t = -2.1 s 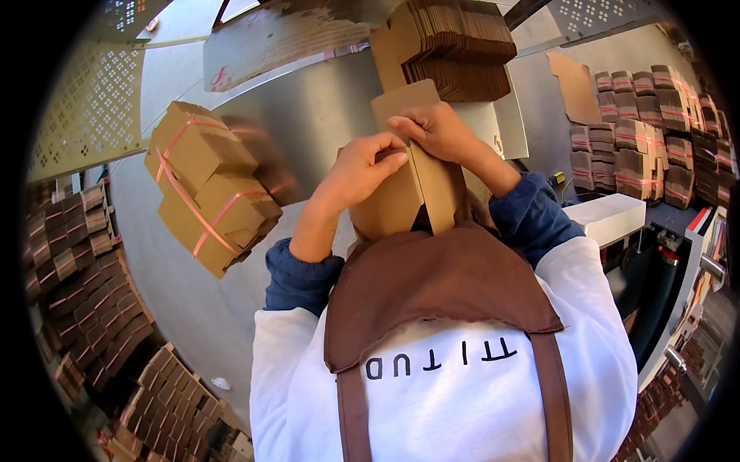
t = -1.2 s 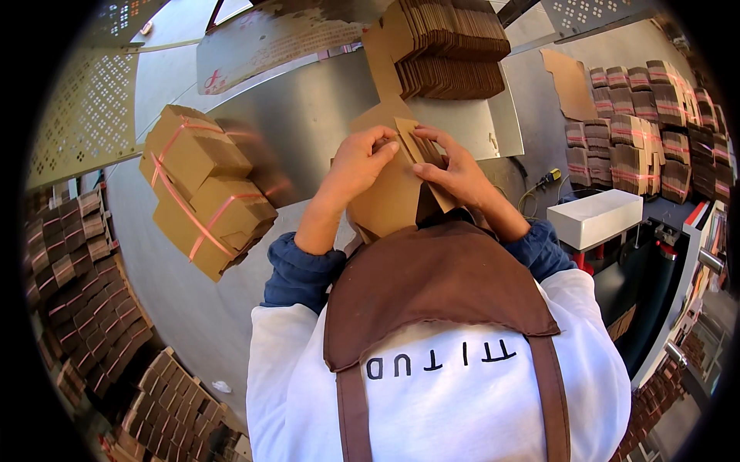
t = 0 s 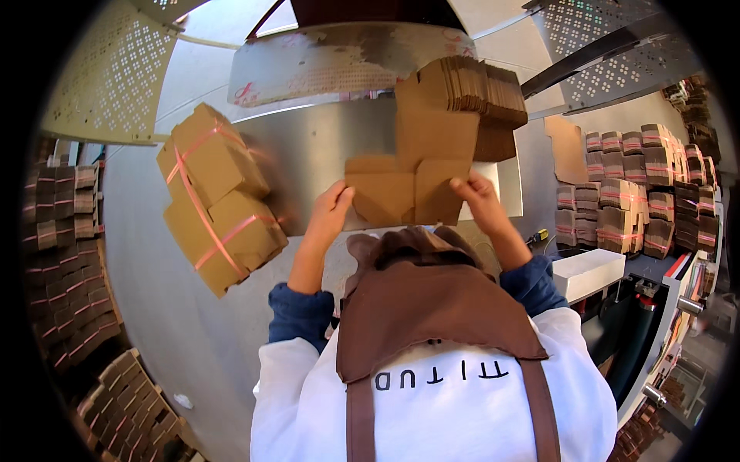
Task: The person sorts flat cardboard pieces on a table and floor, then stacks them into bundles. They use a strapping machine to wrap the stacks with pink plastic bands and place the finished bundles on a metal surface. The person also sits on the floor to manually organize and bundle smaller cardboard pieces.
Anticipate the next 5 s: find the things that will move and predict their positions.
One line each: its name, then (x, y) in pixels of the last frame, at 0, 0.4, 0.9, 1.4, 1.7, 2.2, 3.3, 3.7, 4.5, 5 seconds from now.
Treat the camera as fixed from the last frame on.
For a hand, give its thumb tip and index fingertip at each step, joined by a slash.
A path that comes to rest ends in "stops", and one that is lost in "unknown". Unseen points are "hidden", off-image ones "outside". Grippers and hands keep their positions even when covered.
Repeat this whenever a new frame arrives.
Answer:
flat folded cardboard box blank: (416, 171) (370, 173) (400, 107) (425, 110) hidden hidden hidden hidden hidden hidden
stack of folded cardboard blanks: (476, 98) (476, 98) (476, 98) (473, 109) (466, 106) (470, 97) (487, 141) (472, 157) (465, 126) (468, 119)
left hand: (353, 190)/(354, 188) (334, 166)/(347, 162) (408, 118)/(391, 107) (439, 142)/(417, 108) (441, 139)/(416, 93) (440, 139)/(416, 95) (460, 133)/(441, 127) (444, 141)/(435, 156) (442, 157)/(424, 139) (445, 153)/(427, 128)
right hand: (455, 181)/(446, 173) (425, 180)/(414, 171) (526, 122)/(523, 115) (519, 118)/(503, 124) (507, 114)/(498, 116) (471, 94)/(497, 73) (525, 133)/(509, 139) (502, 137)/(501, 161) (486, 164)/(493, 160) (485, 164)/(500, 151)

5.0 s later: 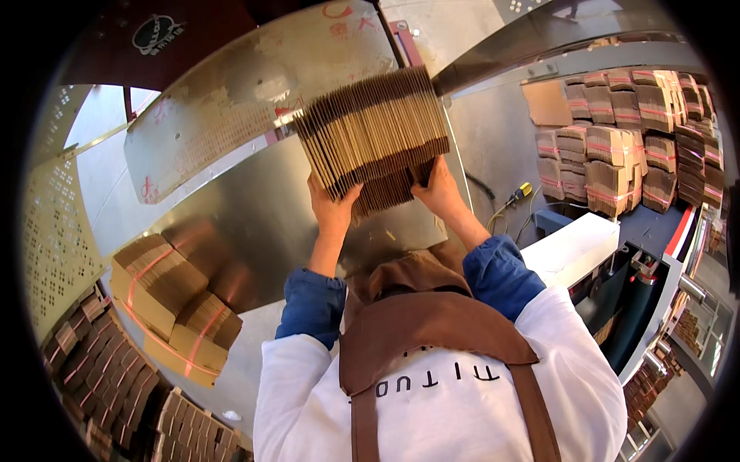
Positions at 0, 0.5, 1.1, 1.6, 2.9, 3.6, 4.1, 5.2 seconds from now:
stack of folded cardboard blanks: (373, 139) (371, 138) (354, 94) (349, 91) (346, 83) (348, 82) (352, 82) (383, 171)
left hand: (358, 188)/(327, 166) (361, 185)/(324, 160) (345, 142)/(308, 119) (346, 142)/(311, 124) (349, 138)/(309, 117) (352, 134)/(312, 114) (352, 134)/(314, 114) (368, 214)/(313, 193)
right hand: (415, 183)/(434, 156) (419, 179)/(434, 160) (409, 141)/(426, 113) (414, 145)/(430, 116) (410, 145)/(425, 121) (409, 143)/(424, 116) (408, 144)/(425, 114) (431, 206)/(441, 153)

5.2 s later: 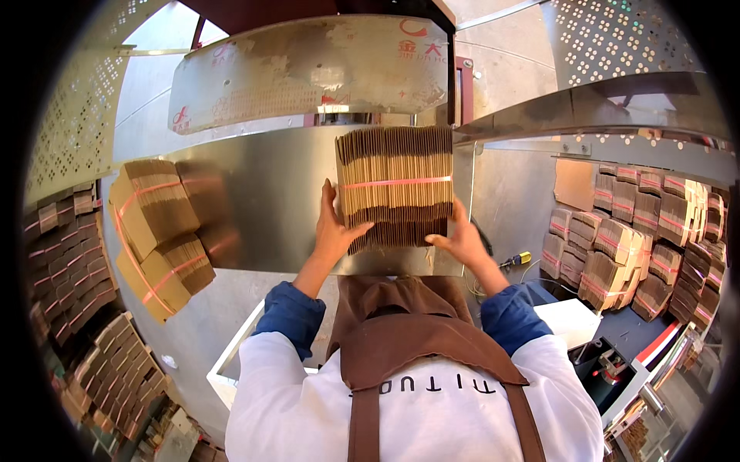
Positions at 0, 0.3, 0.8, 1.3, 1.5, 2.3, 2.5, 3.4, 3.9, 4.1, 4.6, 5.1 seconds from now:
stack of folded cardboard blanks: (397, 187) (393, 194) (380, 249) (232, 232) (217, 241) stops
second stack of folded cardboard blanks: hidden hidden hidden (352, 458) (352, 458) (352, 458) (366, 450) (365, 458) (364, 456) (363, 451) (371, 450) (378, 438)
left hand: (369, 223)/(327, 184) (365, 236)/(325, 177) (340, 247)/(333, 211) (223, 268)/(186, 253) (244, 285)/(216, 288) (400, 429)/(413, 446) (404, 422)/(415, 437) (404, 430)/(408, 441) (402, 433)/(406, 443) (395, 432)/(399, 442) (398, 437)/(407, 444) (400, 436)/(404, 436)
right hand: (430, 238)/(456, 193) (428, 226)/(446, 172) (406, 219)/(413, 213) (256, 235)/(249, 188) (252, 212)/(250, 185) (304, 414)/(299, 409) (309, 439)/(305, 436) outside (394, 459)/(392, 460) outside (333, 453)/(332, 444) (347, 431)/(347, 426)

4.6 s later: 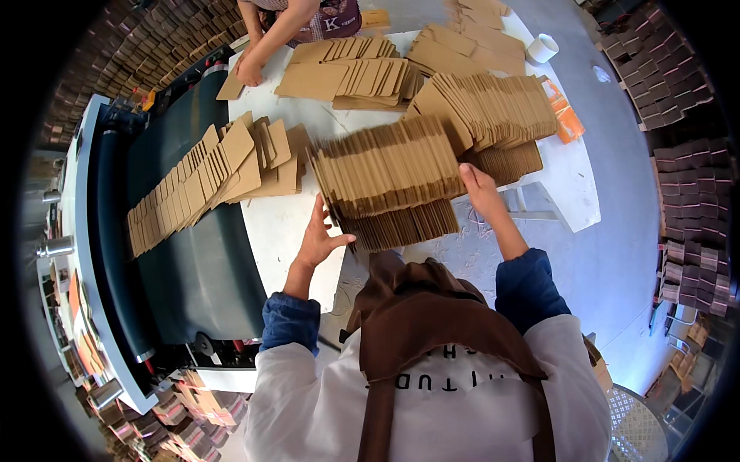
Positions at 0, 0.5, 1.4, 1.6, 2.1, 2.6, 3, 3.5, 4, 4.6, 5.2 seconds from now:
second stack of folded cardboard blanks: (390, 181) (379, 194) (511, 304) (498, 368) (445, 451) (438, 438) (439, 438) (432, 454) (433, 452) (433, 456) (433, 460)
left hand: (354, 237)/(323, 192) (350, 239)/(334, 203) (504, 296)/(517, 255) (526, 363)/(522, 349) (478, 442)/(470, 430) (458, 432)/(452, 416) (460, 433)/(455, 420) (444, 434)/(454, 432) (439, 430)/(450, 431) (440, 436)/(453, 436) (446, 442)/(454, 446)
right hand: (463, 167)/(459, 167) (433, 191)/(429, 182) (570, 356)/(547, 333) (528, 421)/(513, 400) (420, 459)/(430, 454) (407, 434)/(400, 423) (410, 440)/(405, 428) (400, 447)/(401, 442) (408, 444)/(398, 443) (411, 440)/(400, 444) (414, 440)/(404, 443)

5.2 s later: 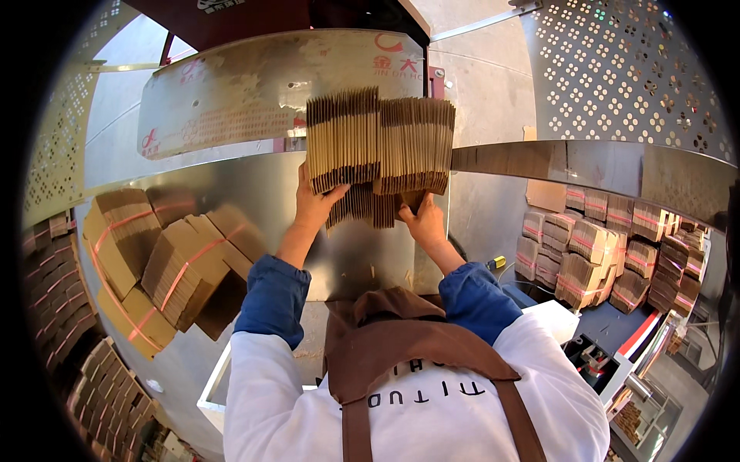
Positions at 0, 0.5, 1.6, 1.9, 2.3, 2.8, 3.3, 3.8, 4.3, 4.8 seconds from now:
second stack of folded cardboard blanks: (379, 154) (377, 149) (387, 229) (362, 231) (363, 260) (366, 235) (382, 183) (377, 179) (379, 174) (385, 143)
left hand: (345, 189)/(329, 162) (344, 185)/(330, 170) (338, 271)/(305, 215) (324, 272)/(303, 226) (311, 249)/(309, 234) (322, 231)/(320, 220) (341, 214)/(322, 180) (352, 224)/(334, 200) (350, 217)/(334, 194) (351, 186)/(337, 164)
right hand: (402, 207)/(421, 198) (402, 200)/(422, 188) (421, 261)/(420, 236) (411, 257)/(408, 234) (427, 245)/(423, 226) (413, 221)/(410, 219) (408, 225)/(413, 216) (397, 226)/(412, 234) (405, 222)/(420, 215) (406, 193)/(425, 181)

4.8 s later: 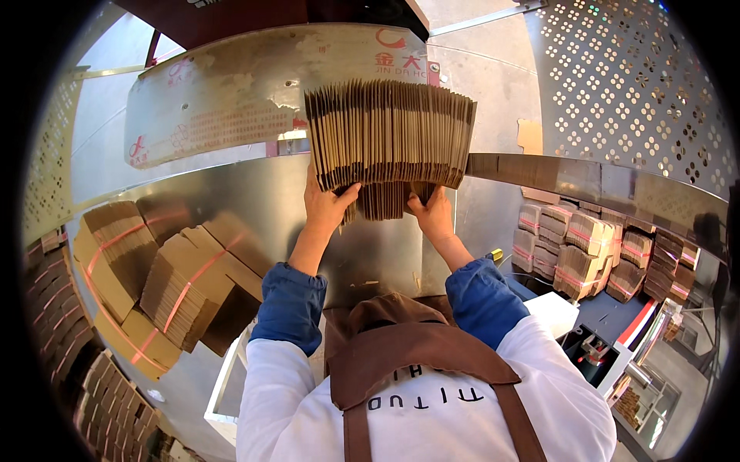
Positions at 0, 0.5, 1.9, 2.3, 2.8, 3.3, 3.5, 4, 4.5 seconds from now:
second stack of folded cardboard blanks: (390, 144) (394, 145) (397, 134) (398, 132) (399, 134) (392, 138) (394, 182) (401, 207) (394, 203)
left hand: (356, 190)/(341, 167) (356, 193)/(330, 158) (359, 178)/(327, 139) (360, 177)/(329, 138) (362, 175)/(330, 135) (358, 182)/(324, 145) (359, 221)/(325, 188) (369, 235)/(335, 202) (345, 213)/(317, 179)
right hand: (412, 196)/(431, 182) (412, 199)/(429, 197) (414, 195)/(431, 178) (412, 194)/(429, 182) (410, 196)/(429, 186) (409, 195)/(428, 181) (424, 229)/(437, 217) (342, 210)/(343, 154) (463, 192)/(454, 180)

